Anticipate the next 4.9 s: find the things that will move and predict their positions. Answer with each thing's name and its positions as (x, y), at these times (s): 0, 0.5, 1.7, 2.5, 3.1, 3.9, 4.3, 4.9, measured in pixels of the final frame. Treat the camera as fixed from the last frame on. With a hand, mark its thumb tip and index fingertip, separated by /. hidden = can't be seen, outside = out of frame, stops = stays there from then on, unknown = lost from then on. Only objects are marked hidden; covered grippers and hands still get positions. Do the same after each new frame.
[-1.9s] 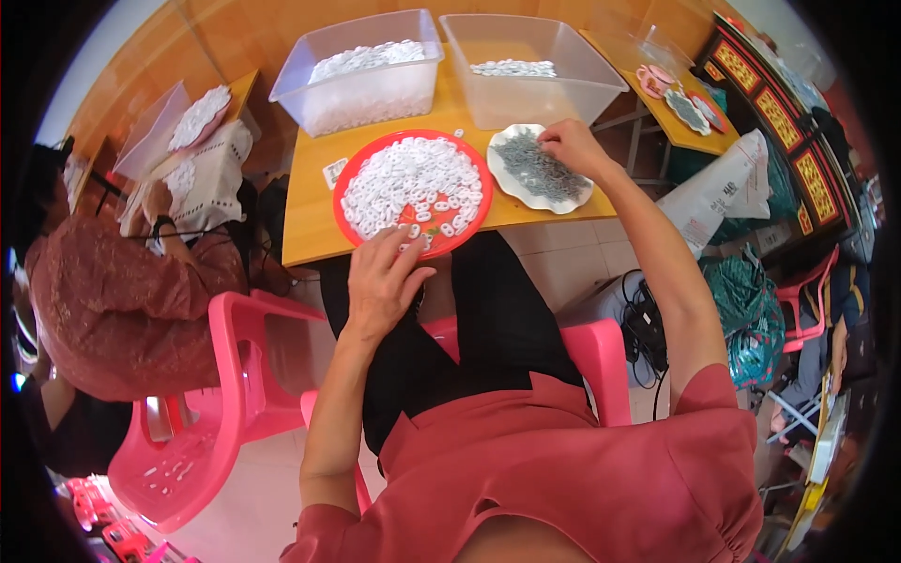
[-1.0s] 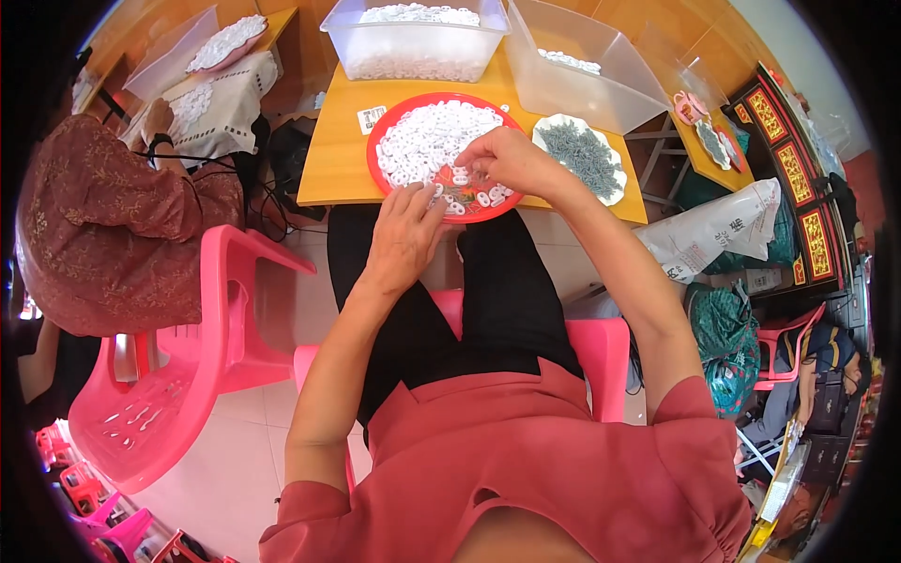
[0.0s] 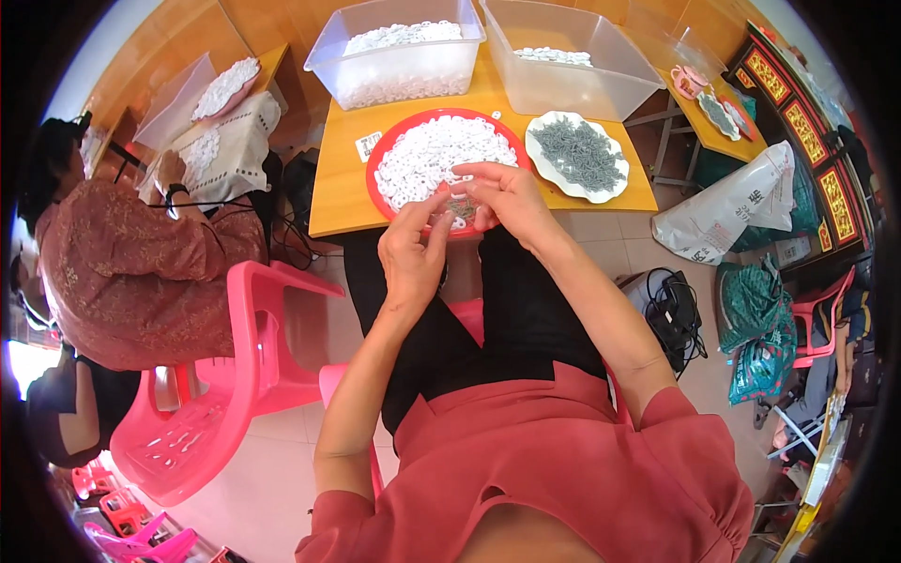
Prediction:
left hand: (451, 230)/(446, 208) (485, 219)/(486, 213) (474, 223)/(474, 218) (477, 203)/(468, 209) (482, 157)/(485, 154) (507, 150)/(511, 146) (507, 144)/(507, 141) (500, 139)/(497, 134)
right hand: (473, 195)/(459, 187) (496, 206)/(481, 199) (493, 215)/(488, 225) (537, 174)/(532, 194) (546, 154)/(540, 162) (555, 143)/(548, 151) (564, 140)/(557, 149) (541, 145)/(535, 151)

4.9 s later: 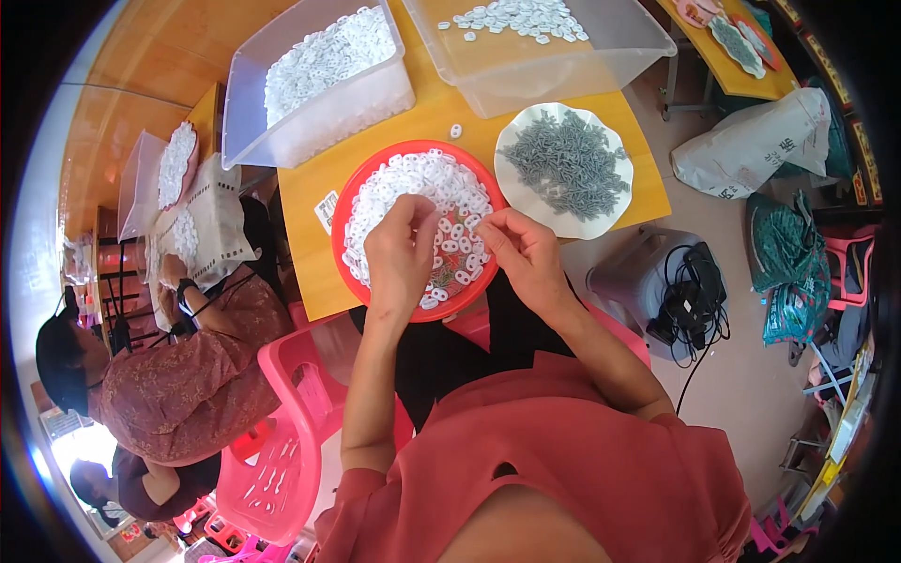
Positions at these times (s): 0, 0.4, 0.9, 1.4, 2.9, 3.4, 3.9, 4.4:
white oval plastic piece: hidden (418, 265) (399, 282) (400, 285) (411, 288) (420, 288) (417, 280) (377, 283)
small gray pin: (476, 228) (427, 265) (407, 283) (404, 288) (416, 288) (424, 287) (421, 281) hidden
left hand: (439, 232)/(433, 228) (421, 282)/(417, 264) (399, 302)/(390, 289) (403, 304)/(390, 287) (413, 306)/(404, 294) (420, 304)/(414, 290) (419, 296)/(413, 282) (379, 300)/(374, 287)
right hand: (487, 242)/(483, 245) (443, 274)/(436, 271) (421, 294)/(416, 288) (418, 300)/(417, 293) (431, 298)/(429, 293) (438, 295)/(435, 288) (436, 288)/(432, 282) (573, 492)/(573, 487)

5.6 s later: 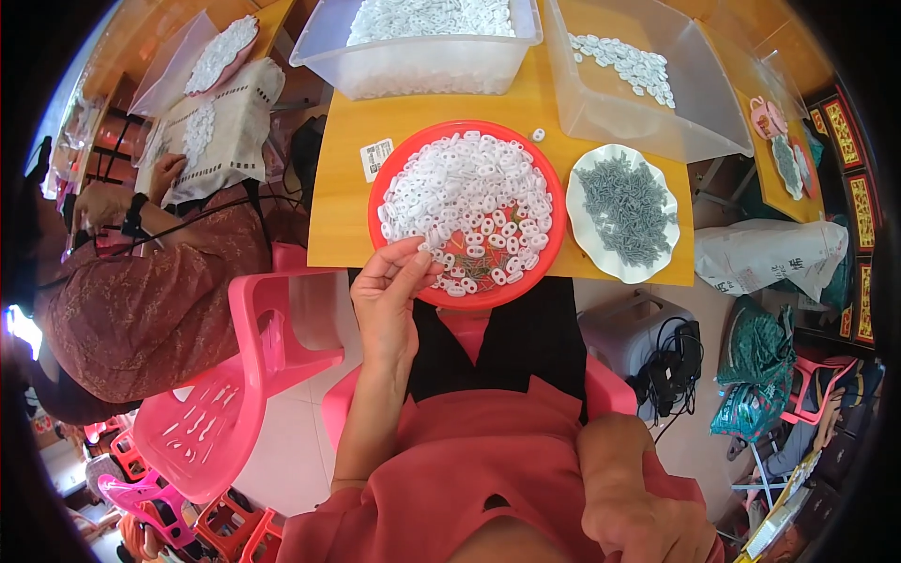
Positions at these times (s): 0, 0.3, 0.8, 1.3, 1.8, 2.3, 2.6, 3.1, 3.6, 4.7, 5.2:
white oval plastic piece: (425, 246) (422, 252) (438, 257) (455, 257) (447, 257) (443, 259) (455, 262) (446, 258) (445, 261) (451, 270) (460, 279)
white oval plastic piece: hidden hidden hidden (476, 227) (465, 242) (467, 254) (462, 246) (463, 245) (460, 251) (461, 262) (462, 271)
left hand: (423, 267)/(419, 253) (424, 271)/(420, 255) (435, 276)/(431, 261) (451, 274)/(450, 261) (444, 273)/(440, 261) (442, 280)/(432, 264) (449, 280)/(441, 264) (439, 277)/(435, 262) (439, 278)/(435, 265) (453, 287)/(447, 260) (467, 293)/(473, 258)
right hand: (578, 410)/(572, 419) (573, 280)/(571, 286) (497, 224)/(496, 212) (493, 239)/(480, 226) (480, 253)/(468, 241) (478, 268)/(462, 254) (477, 260)/(469, 243) (477, 261)/(465, 244) (474, 268)/(463, 250) (478, 273)/(479, 259) (481, 282)/(514, 274)

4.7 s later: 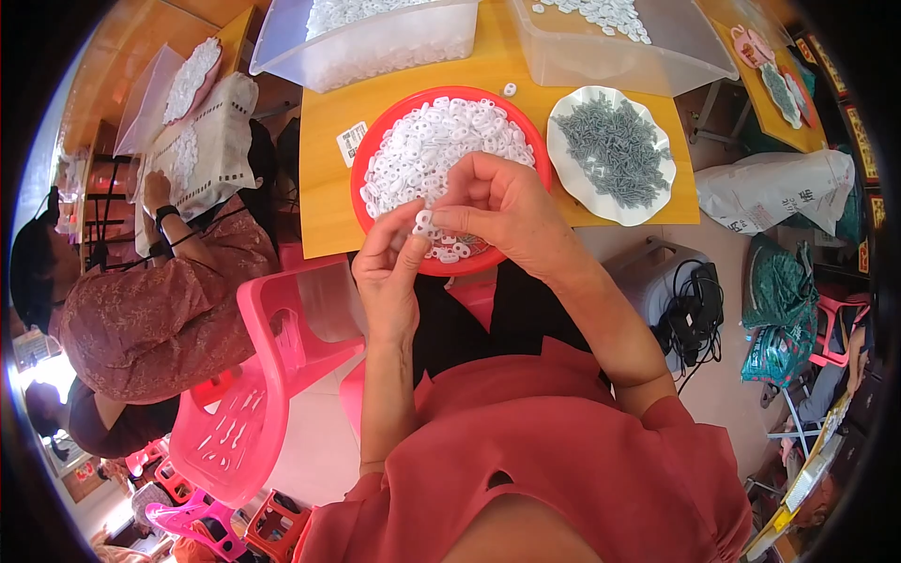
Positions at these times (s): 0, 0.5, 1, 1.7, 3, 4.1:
white oval plastic piece: (424, 218) (427, 227) (416, 223) (420, 225) (405, 230) hidden
left hand: (425, 248)/(416, 221) (436, 250)/(440, 214) (412, 247)/(423, 211) (406, 246)/(433, 209) (403, 252)/(408, 217) (420, 237)/(429, 225)
right hand: (443, 226)/(443, 212) (445, 234)/(480, 221) (433, 231)/(439, 253) (435, 246)/(450, 241) (427, 240)/(432, 268) (496, 173)/(501, 171)

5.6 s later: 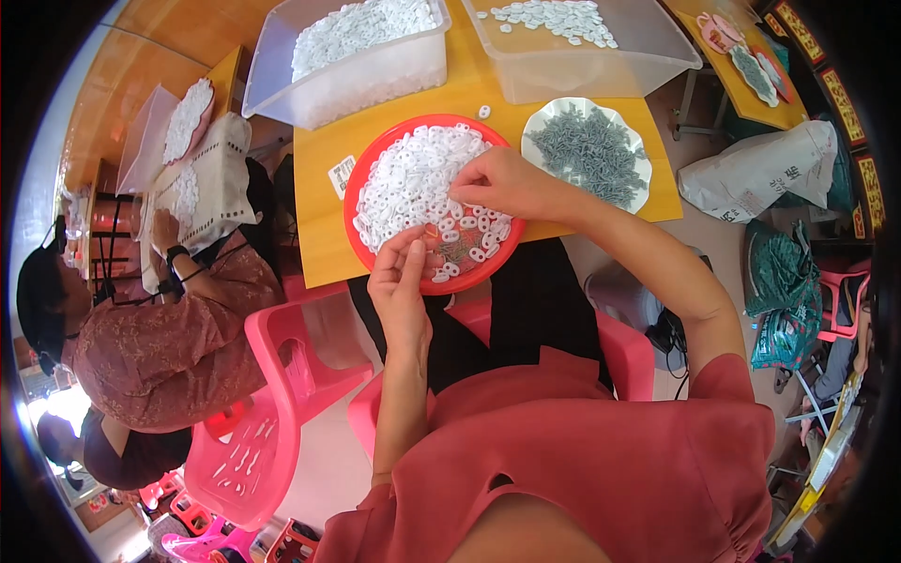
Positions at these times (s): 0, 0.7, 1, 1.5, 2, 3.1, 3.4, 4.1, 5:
white oval plastic piece: (421, 239) (410, 247) (412, 254) (413, 267) (418, 266) (424, 275) (424, 303) (418, 387) (425, 401)
small gray pin: hidden hidden hidden hidden hidden hidden hidden (430, 408) (436, 427)
left hand: (416, 254)/(420, 242) (406, 260)/(404, 250) (412, 274)/(409, 259) (408, 284)/(409, 274) (414, 284)/(413, 274) (425, 294)/(420, 279) (425, 325)/(420, 306) (420, 405)/(415, 385) (432, 414)/(422, 399)
right hand: (464, 207)/(467, 202) (474, 237)/(475, 233) (475, 239)/(477, 236) (472, 247)/(477, 242) (472, 250)/(476, 241) (466, 255)/(474, 250) (468, 263)/(473, 256) (442, 410)/(432, 397) (445, 423)/(450, 417)

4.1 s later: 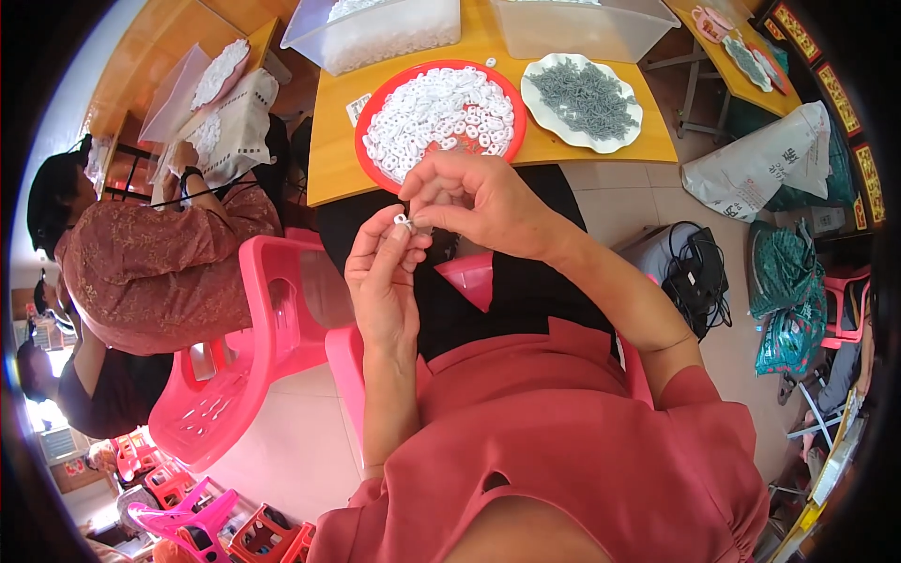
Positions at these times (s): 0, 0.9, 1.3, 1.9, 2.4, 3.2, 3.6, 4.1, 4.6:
white oval plastic piece: (403, 221) (408, 245) (409, 252) (395, 245) (389, 245) (380, 259) stops
small gray pin: (411, 225) (414, 250) (414, 257) (405, 242) (399, 241) (389, 257) (392, 253) (383, 257) (386, 251)
left hand: (401, 242)/(399, 221) (413, 263)/(405, 244) (415, 272)/(405, 250) (397, 266)/(392, 246) (390, 267)/(386, 245) (379, 282)/(379, 257) (378, 277)/(376, 255) (369, 280)/(366, 258) (382, 277)/(371, 261)
right hand: (423, 229)/(415, 211) (425, 250)/(431, 230) (422, 259)/(433, 239) (467, 165)/(466, 163) (468, 147)/(484, 138) (392, 248)/(382, 256) (401, 253)/(385, 248) (403, 252)/(388, 237) (408, 245)/(401, 235)

